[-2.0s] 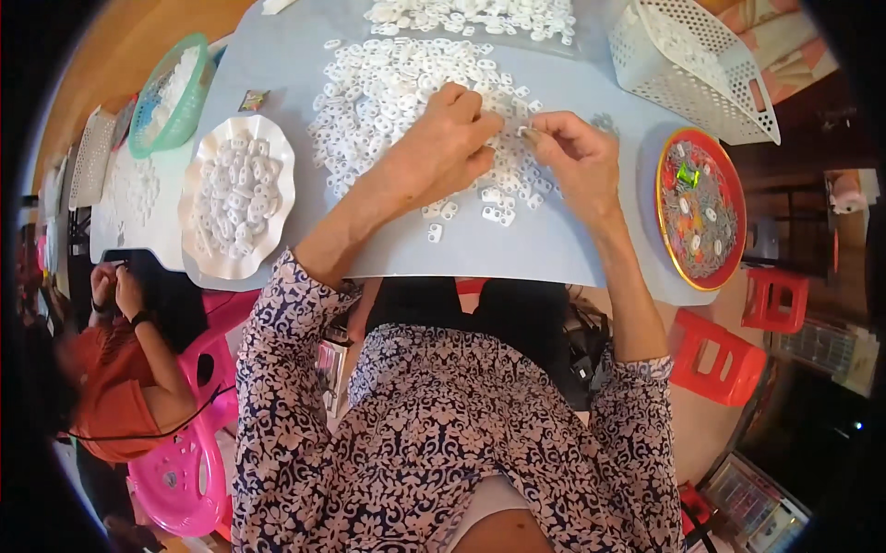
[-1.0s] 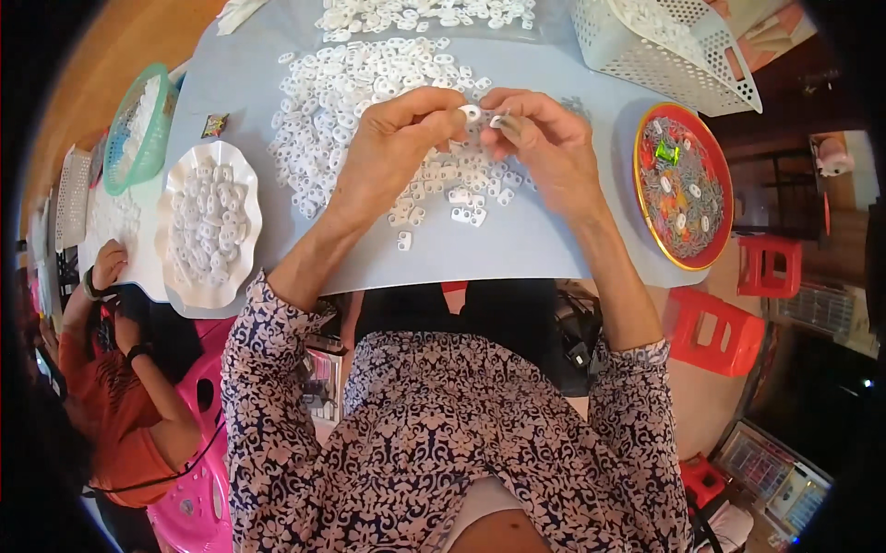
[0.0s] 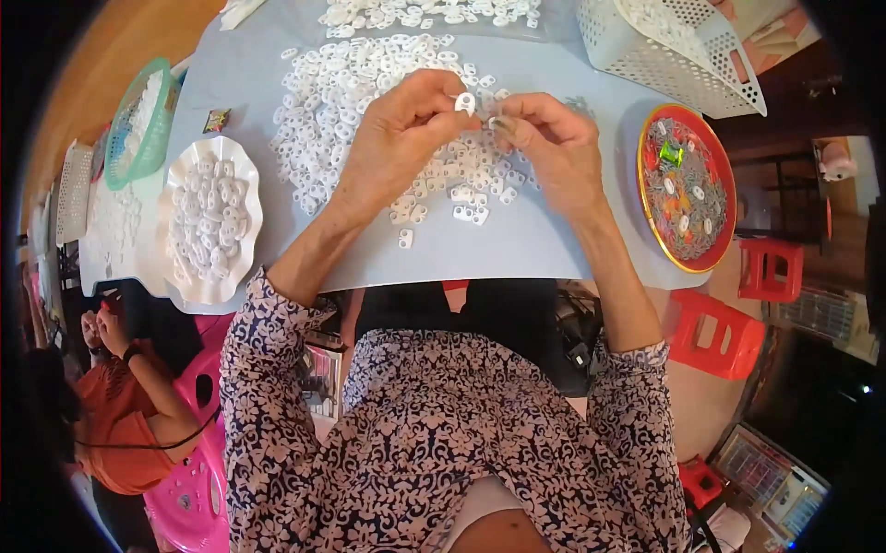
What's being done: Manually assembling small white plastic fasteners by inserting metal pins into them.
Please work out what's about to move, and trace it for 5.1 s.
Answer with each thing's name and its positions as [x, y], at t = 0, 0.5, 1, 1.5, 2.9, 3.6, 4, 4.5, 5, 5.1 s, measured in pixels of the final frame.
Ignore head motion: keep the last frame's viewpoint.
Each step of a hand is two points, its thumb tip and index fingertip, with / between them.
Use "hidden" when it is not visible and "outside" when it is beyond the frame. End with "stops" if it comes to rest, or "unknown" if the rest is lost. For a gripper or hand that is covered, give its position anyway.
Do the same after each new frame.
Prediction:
small white plastic fastener insert: [493, 123] [487, 130] [475, 133] hidden hidden hidden hidden hidden hidden hidden
white oval plastic fastener shell: [465, 104] [471, 111] [478, 122] [481, 114] [479, 126] [479, 133] [482, 137] [471, 130] hidden hidden
left hand: [461, 116]/[468, 101] [457, 114]/[472, 117] [463, 120]/[471, 130] [469, 119]/[476, 139] [460, 126]/[462, 150] [460, 129]/[462, 157] [462, 134]/[460, 162] [470, 141]/[467, 153] [452, 113]/[456, 132] [460, 111]/[463, 131]
right hand: [506, 123]/[496, 113] [490, 137]/[486, 114] [489, 139]/[479, 111] [493, 132]/[488, 101] [488, 140]/[478, 108] [473, 150]/[475, 115] [472, 153]/[485, 127] [495, 131]/[483, 118] [635, 24]/[635, 16] [670, 16]/[673, 10]

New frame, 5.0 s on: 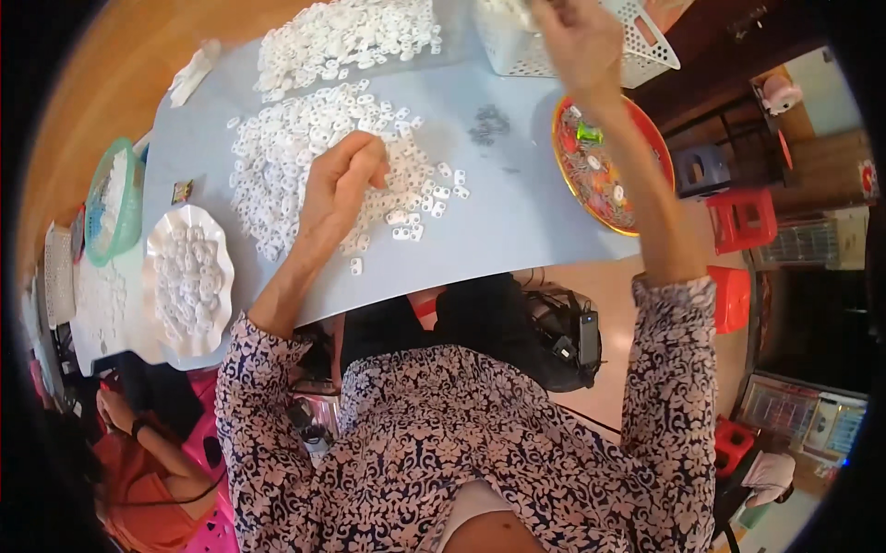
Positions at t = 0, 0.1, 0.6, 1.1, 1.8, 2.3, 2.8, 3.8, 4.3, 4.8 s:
small white plastic fastener insert: hidden hidden hidden [414, 122] [386, 137] [383, 142] [389, 154] [385, 159] [390, 161] [394, 157]
left hand: [371, 151]/[379, 167] [377, 148]/[386, 164] [369, 145]/[378, 162] [378, 153]/[388, 166] [378, 150]/[390, 157] [372, 146]/[391, 157] [375, 151]/[392, 161] [380, 165]/[391, 184] [384, 168]/[394, 185] [388, 165]/[397, 179]
right hand: [514, 24]/[513, 17] [548, 5]/outside [430, 113]/[423, 104] [428, 123]/[426, 116] [406, 132]/[399, 133] [396, 138]/[393, 137] [404, 148]/[387, 140] [494, 130]/[491, 128] [488, 153]/[490, 147] [430, 143]/[424, 139]

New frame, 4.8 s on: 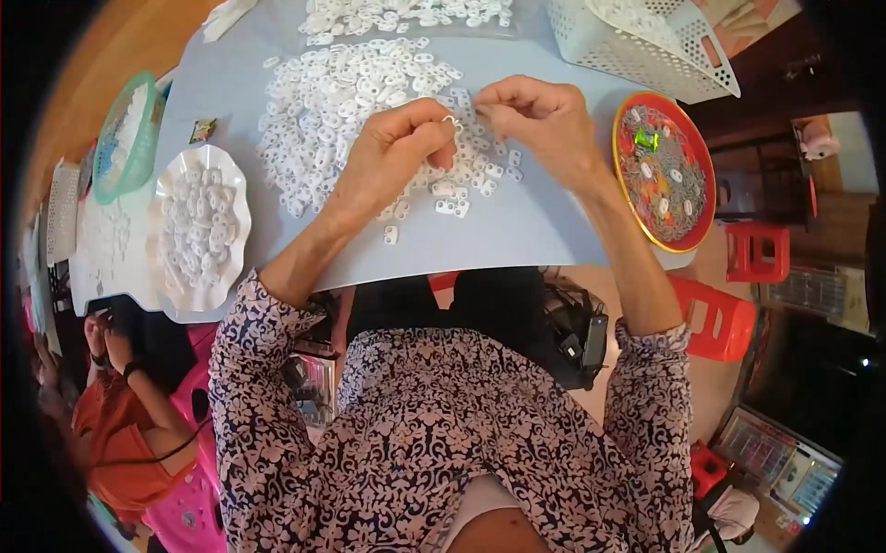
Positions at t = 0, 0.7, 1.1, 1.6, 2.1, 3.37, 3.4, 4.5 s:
small white plastic fastener insert: [451, 122] [447, 132] [451, 137] [452, 135] [456, 133] [465, 117] [466, 116] [498, 91]
small metal spring pin: [478, 109] [456, 122] [458, 134] hidden hidden hidden hidden hidden
left hand: [444, 129]/[451, 146] [438, 136]/[442, 154] [441, 142]/[442, 161] [445, 146]/[443, 161] [447, 144]/[446, 156] [423, 166]/[422, 159] [424, 171]/[425, 163] [426, 94]/[438, 83]
right hand: [492, 114]/[484, 109] [470, 130]/[460, 110] [467, 130]/[458, 124] [468, 130]/[464, 112] [469, 126]/[465, 126] [473, 116]/[469, 116] [473, 117]/[469, 116] [505, 89]/[500, 89]

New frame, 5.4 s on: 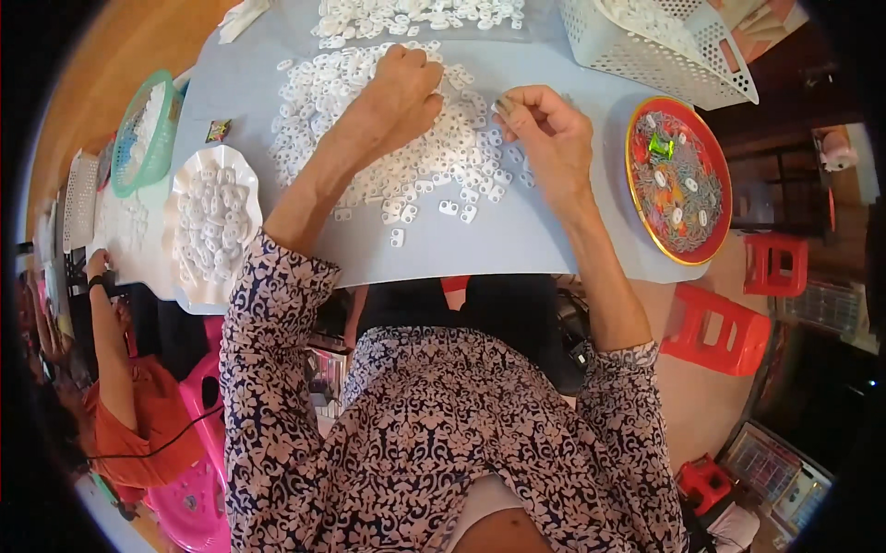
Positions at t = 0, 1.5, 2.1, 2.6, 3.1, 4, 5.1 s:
small white plastic fastener insert: [497, 106] [477, 123] [475, 128] [470, 136] [474, 128] stops
left hand: [433, 93]/[425, 91] [459, 103]/[466, 103] [461, 97]/[471, 102] [456, 95]/[467, 93] [454, 94]/[465, 92] [461, 97]/[471, 99] [469, 104]/[470, 131]
right hand: [504, 103]/[500, 103] [491, 121]/[485, 97] [490, 124]/[483, 100] [486, 134]/[478, 99] [492, 131]/[484, 92] [492, 124]/[489, 89] [473, 133]/[478, 102]

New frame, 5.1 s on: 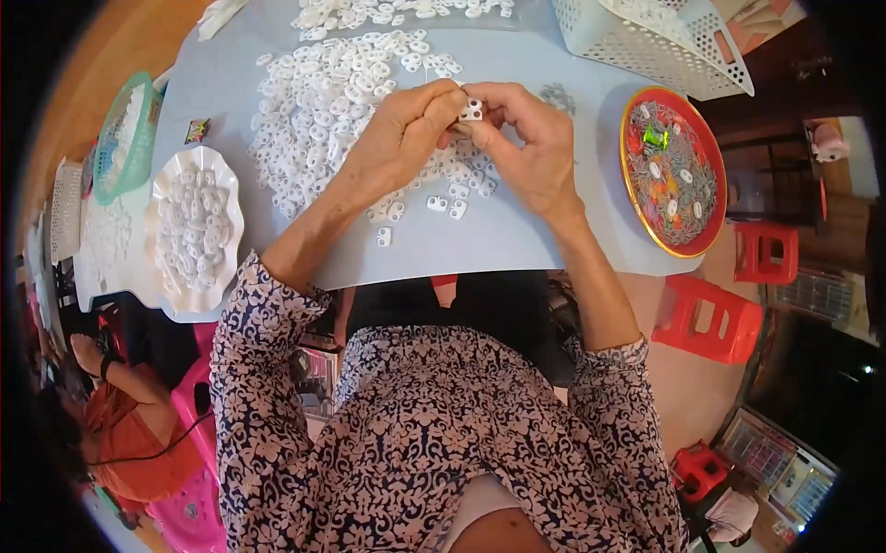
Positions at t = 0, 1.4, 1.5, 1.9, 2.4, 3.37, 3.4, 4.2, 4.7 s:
white oval plastic fastener shell: [472, 106] [476, 98] [477, 99] [477, 102] [461, 87] [472, 107] [472, 107] [469, 106] [473, 112]
right hand: [463, 125]/[469, 93] [471, 113]/[476, 87] [472, 115]/[478, 86] [473, 118]/[484, 83] [472, 127]/[479, 87] [475, 129]/[474, 81] [475, 129]/[474, 81] [459, 133]/[465, 94] [461, 129]/[474, 106]

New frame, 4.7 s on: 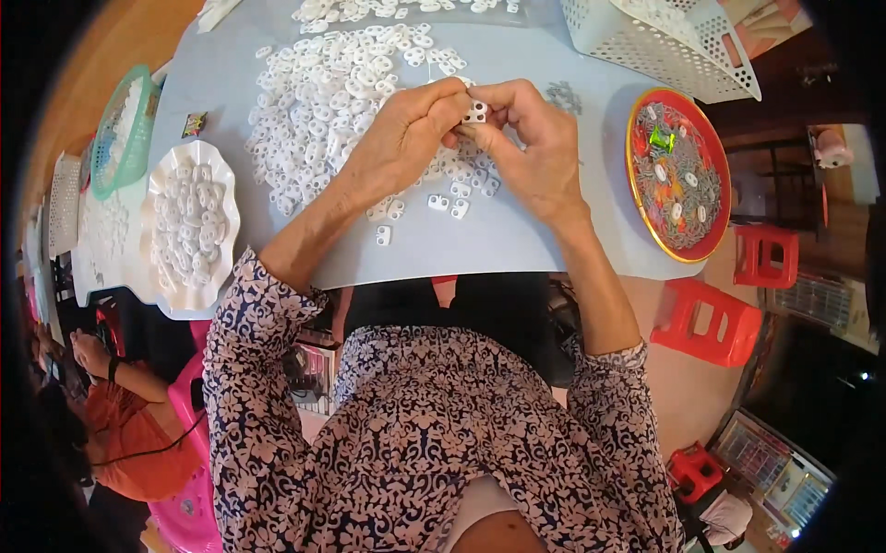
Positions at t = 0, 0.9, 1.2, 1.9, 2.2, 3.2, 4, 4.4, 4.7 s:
small white plastic fastener insert: hidden hidden hidden hidden hidden [468, 56] [462, 65] [434, 69] [440, 80]
left hand: [464, 96]/[465, 122] [472, 104]/[470, 133] [466, 99]/[461, 128] [464, 108]/[463, 125] [472, 131]/[465, 153] [391, 58]/[416, 79] [426, 78]/[437, 100] [423, 67]/[442, 96] [434, 83]/[451, 100]
right hand: [463, 127]/[477, 103] [469, 126]/[484, 110] [471, 126]/[475, 99] [593, 32]/[586, 19] outside [480, 57]/[470, 50] [474, 68]/[470, 68] [454, 72]/[445, 63] [466, 75]/[455, 71]

